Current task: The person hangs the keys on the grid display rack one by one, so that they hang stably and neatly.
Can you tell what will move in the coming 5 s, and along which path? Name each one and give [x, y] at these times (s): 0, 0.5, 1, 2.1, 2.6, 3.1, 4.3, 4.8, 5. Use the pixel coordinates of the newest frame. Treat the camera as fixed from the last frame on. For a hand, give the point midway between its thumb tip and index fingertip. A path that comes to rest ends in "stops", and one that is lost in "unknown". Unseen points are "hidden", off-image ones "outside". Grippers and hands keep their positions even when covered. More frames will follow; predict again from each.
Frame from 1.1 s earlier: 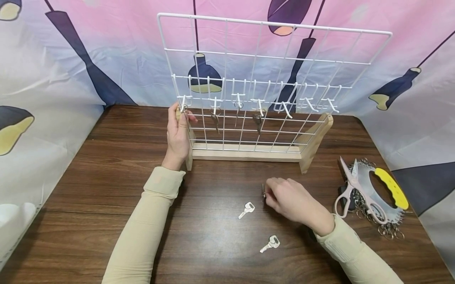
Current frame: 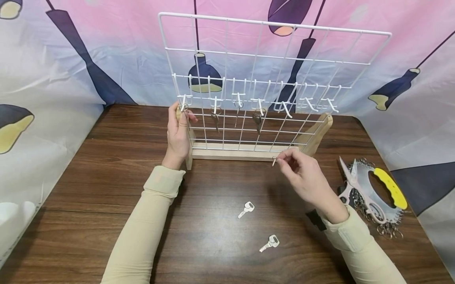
silver key: [274, 161] [282, 146] [287, 130] [286, 121] stops
right hand: [274, 162] [285, 141] [289, 127] [287, 125] [266, 161] [262, 235] [266, 229] stops

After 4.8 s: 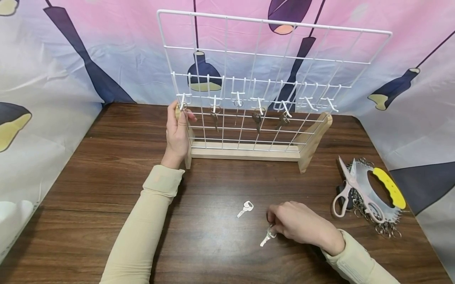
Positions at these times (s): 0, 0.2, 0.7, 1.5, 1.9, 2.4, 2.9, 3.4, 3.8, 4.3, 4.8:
silver key: [269, 236] [268, 236] [268, 237] [267, 239] [268, 238] [268, 220] [288, 174] [311, 130] [310, 127] [312, 121] [308, 119]
right hand: [266, 228] [267, 229] [270, 232] [266, 234] [266, 233] [269, 217] [289, 175] [316, 129] [316, 122] [315, 116] [311, 117]

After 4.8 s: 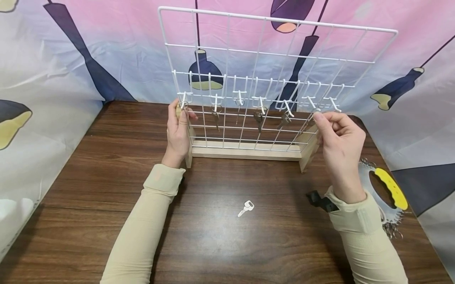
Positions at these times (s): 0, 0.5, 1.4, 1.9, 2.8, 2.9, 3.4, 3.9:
right hand: [313, 117] [299, 129] [242, 208] [243, 208] [245, 205] [245, 204] [247, 203] [253, 196]

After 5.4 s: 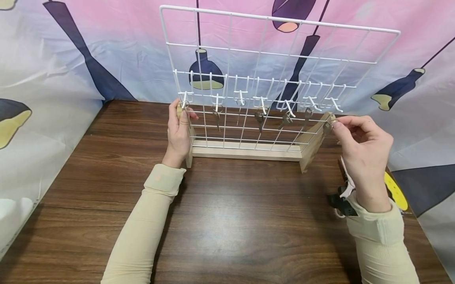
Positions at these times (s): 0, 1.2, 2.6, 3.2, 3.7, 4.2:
silver key: [328, 127] [335, 118] stops
right hand: [332, 122] [339, 113] [340, 112] [339, 113] stops

